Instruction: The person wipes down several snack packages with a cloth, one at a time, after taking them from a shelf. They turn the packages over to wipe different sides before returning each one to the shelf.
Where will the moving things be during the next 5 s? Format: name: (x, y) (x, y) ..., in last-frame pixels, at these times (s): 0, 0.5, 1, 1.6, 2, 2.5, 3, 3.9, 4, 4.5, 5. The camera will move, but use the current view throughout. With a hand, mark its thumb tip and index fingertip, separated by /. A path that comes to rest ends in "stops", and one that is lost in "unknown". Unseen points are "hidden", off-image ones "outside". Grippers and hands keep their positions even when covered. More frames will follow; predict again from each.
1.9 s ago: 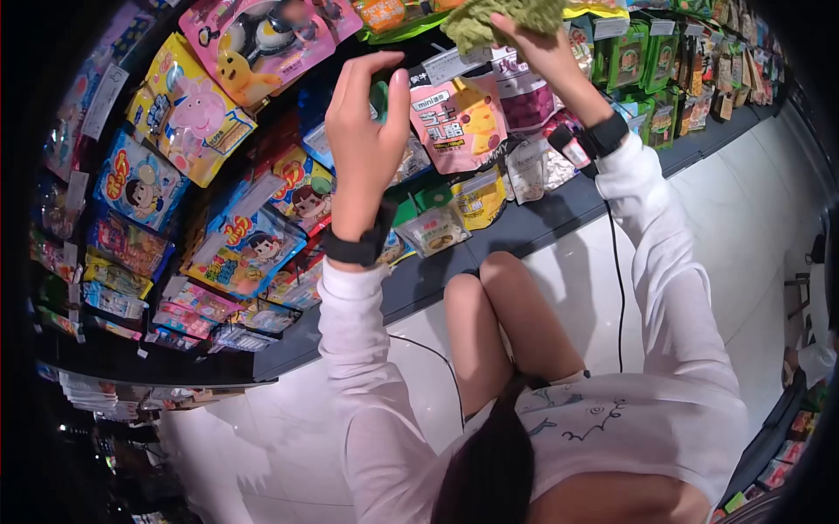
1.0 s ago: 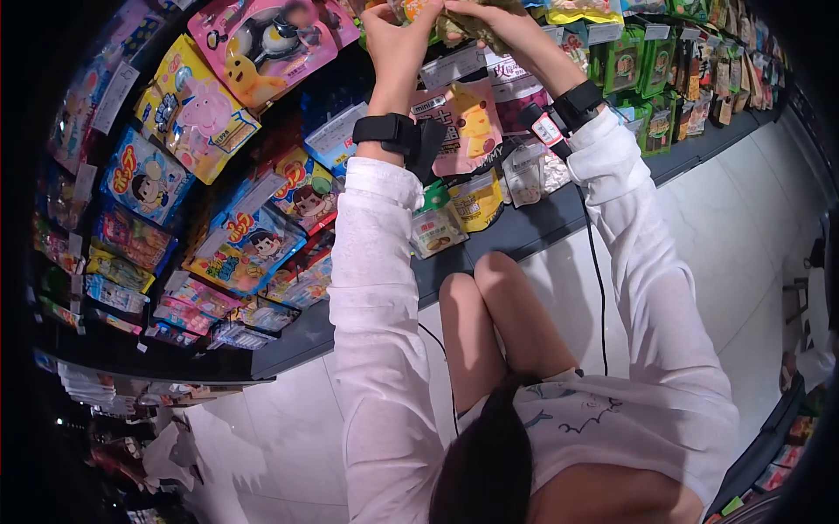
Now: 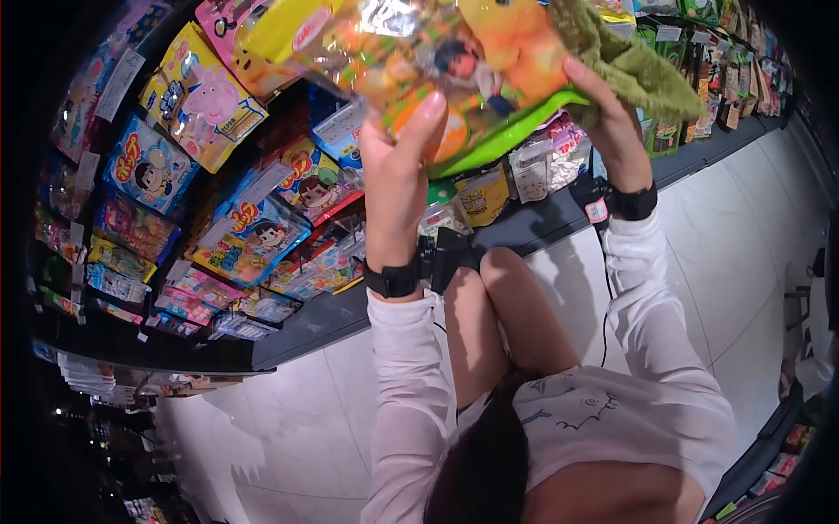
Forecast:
green cloth: (623, 63) (638, 248) (491, 286) (515, 260) (452, 318) (442, 285) (469, 296) (552, 238) (553, 247) (563, 285) (537, 269)
yellow and green burger gummy bag: (439, 72) (478, 234) (435, 229) (436, 241) (441, 234) (484, 240) (409, 236) (414, 249) (422, 245) (464, 252) (433, 263)
left hand: (435, 102)/(417, 71) (484, 272)/(473, 258) (431, 279)/(439, 265) (438, 289)/(442, 277) (438, 292)/(436, 274) (452, 301)/(454, 284) (414, 284)/(419, 272) (400, 292)/(405, 269) (403, 289)/(413, 265) (460, 292)/(431, 264) (422, 317)/(439, 283)
right hand: (570, 73)/(548, 55) (619, 248)/(622, 236) (493, 310)/(487, 284) (498, 276)/(507, 245) (464, 339)/(452, 317) (445, 322)/(439, 286) (465, 324)/(456, 300) (530, 254)/(535, 233) (532, 254)/(528, 237) (514, 298)/(515, 277) (517, 273)/(522, 245)

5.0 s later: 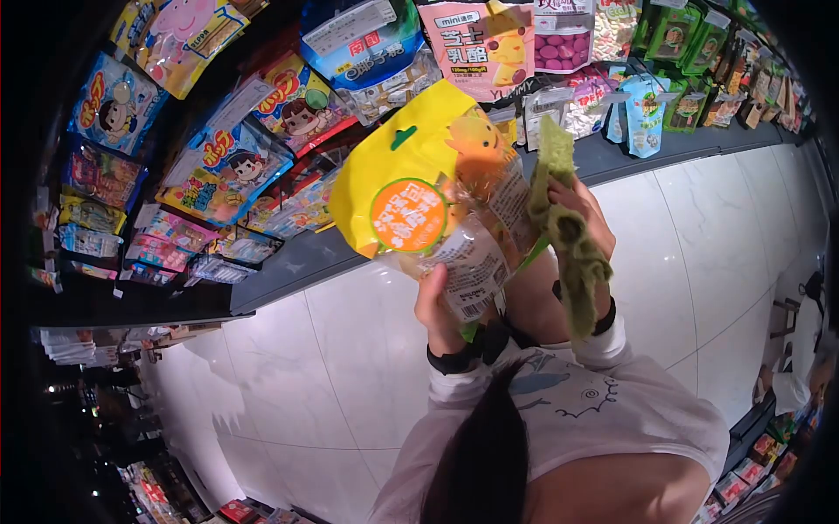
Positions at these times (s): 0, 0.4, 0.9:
green cloth: (568, 225) (502, 274) (473, 292)
right hand: (542, 227)/(552, 195) (506, 291)/(494, 264) (476, 321)/(463, 291)

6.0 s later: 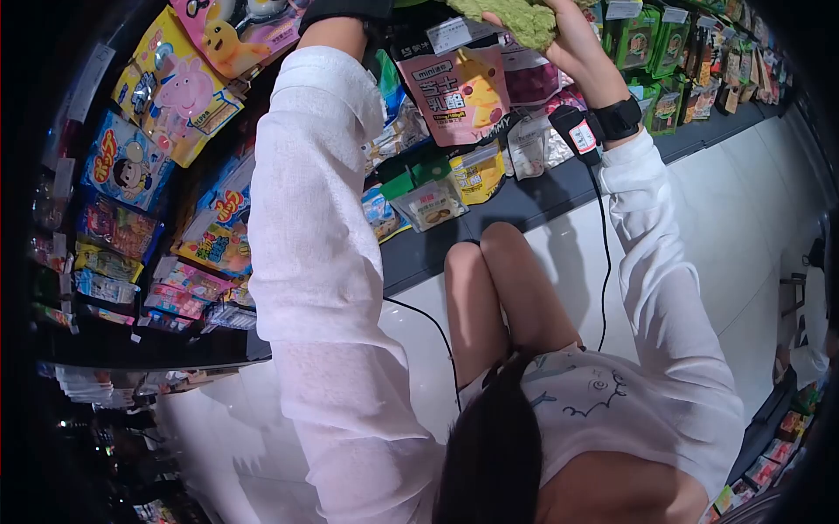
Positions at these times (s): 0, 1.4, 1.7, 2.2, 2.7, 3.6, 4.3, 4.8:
green cloth: (514, 18) (610, 15) hidden hidden hidden hidden hidden hidden
left hand: outside (351, 84)/(326, 55) (312, 21)/outside unknown
right hand: outside (598, 14)/(591, 14) unknown

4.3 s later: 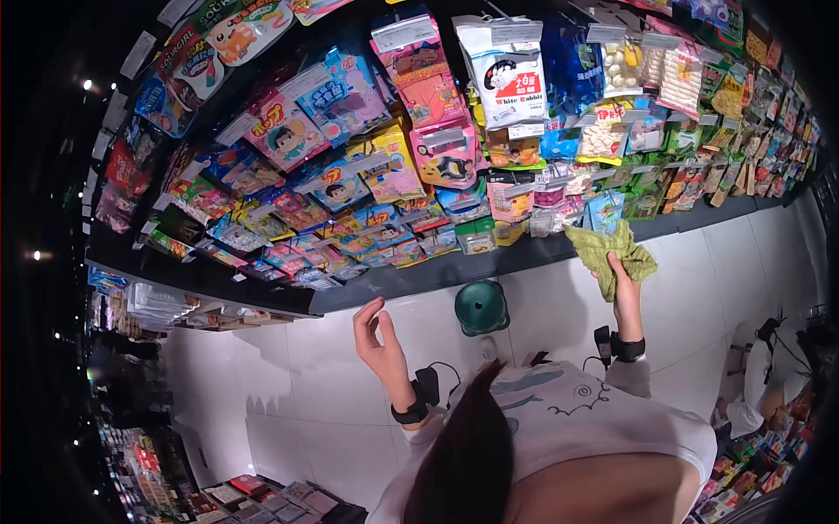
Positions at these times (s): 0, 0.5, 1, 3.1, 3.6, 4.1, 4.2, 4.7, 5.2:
green cloth: (612, 254) (560, 250) (552, 193) (469, 160) (503, 171) (569, 146) (540, 128) (447, 179) (449, 200)
yellow sour papaya bar pouch: outside outside outside (451, 96) (429, 109) (419, 106) (427, 106) (452, 118) (467, 127)
left hand: (380, 315)/(378, 305) (321, 289)/(321, 283) (353, 188)/(352, 178) (463, 164)/(458, 150) (451, 167)/(434, 149) (434, 157)/(417, 143) (441, 157)/(427, 145) (456, 189)/(450, 161) (451, 200)/(448, 168)
right hand: (612, 254)/(611, 248) (557, 247)/(559, 241) (551, 193)/(551, 185) (477, 179)/(465, 148) (500, 184)/(499, 157) (555, 141)/(559, 124) (525, 144)/(522, 116) (466, 203)/(441, 167) (467, 220)/(442, 191)

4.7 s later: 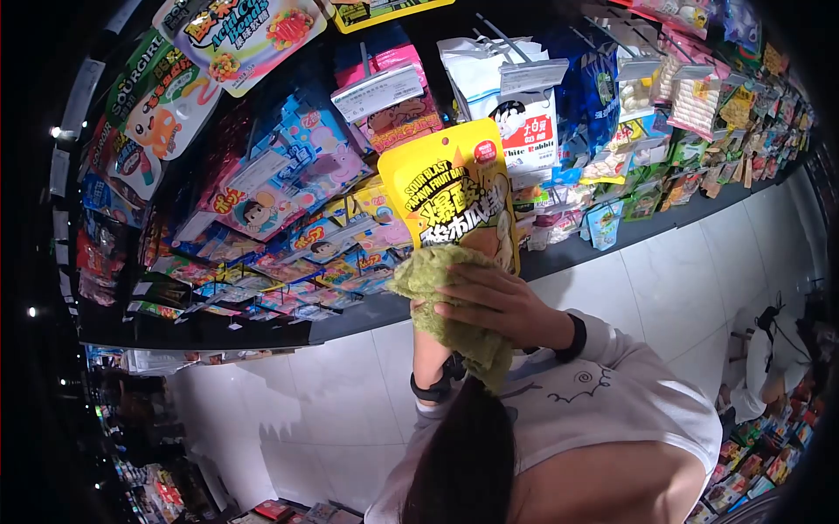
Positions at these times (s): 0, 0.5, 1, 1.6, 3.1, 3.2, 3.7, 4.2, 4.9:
green cloth: (456, 304) (459, 320) (510, 266) (556, 294) (467, 227) (474, 227) (513, 229) (588, 81) (522, 19)
yellow sour papaya bar pouch: (452, 203) (472, 215) (473, 217) (483, 265) (454, 210) (426, 205) (423, 169) outside outside
left hand: (464, 296)/(454, 264) (460, 309)/(453, 273) (466, 298)/(455, 264) (495, 297)/(470, 248) (462, 286)/(457, 260) (455, 290)/(451, 265) (436, 283)/(430, 256) (466, 15)/outside unknown
right hand: (479, 324)/(450, 297) (479, 336)/(451, 319) (503, 307)/(495, 269) (524, 285)/(517, 239) (475, 291)/(442, 251) (476, 297)/(451, 254) (505, 268)/(497, 259) (506, 44)/(506, 3) unknown

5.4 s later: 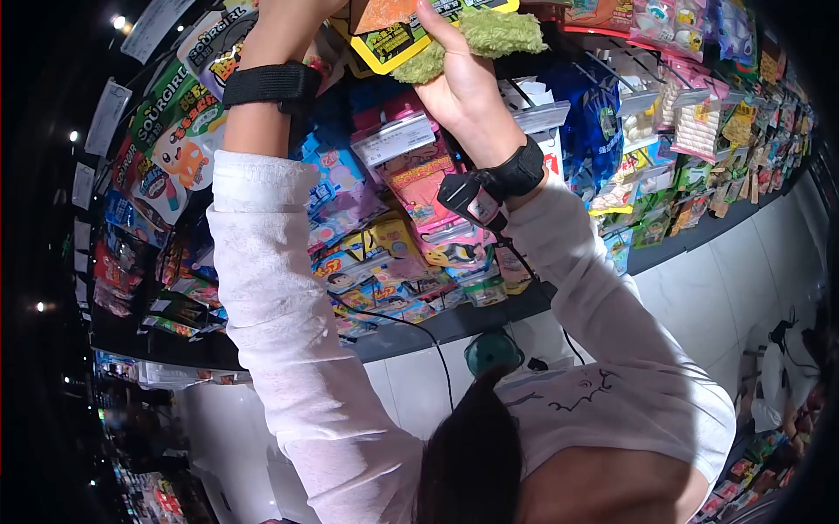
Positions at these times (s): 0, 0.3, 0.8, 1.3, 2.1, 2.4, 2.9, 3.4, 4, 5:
green cloth: (482, 39) (492, 57) (472, 76) (467, 81) (546, 90) (606, 37) (603, 30) (633, 19) (639, 23) (666, 246)
yellow sour papaya bar pouch: (400, 24) (424, 22) (421, 20) (424, 21) (386, 7) outside stops
red and cream snack bag: hidden hidden hidden hidden outside outside outside outside outside (587, 177)
left hand: outside outside outside outside outside outside outside outside outside (610, 196)/(597, 191)
right hand: (438, 15)/outside (444, 20)/outside (429, 41)/(427, 24) (416, 46)/(430, 23) (525, 80)/(533, 56) (627, 24)/(606, 14) (595, 15)/outside (631, 2)/outside (641, 5)/outside (666, 224)/(659, 207)

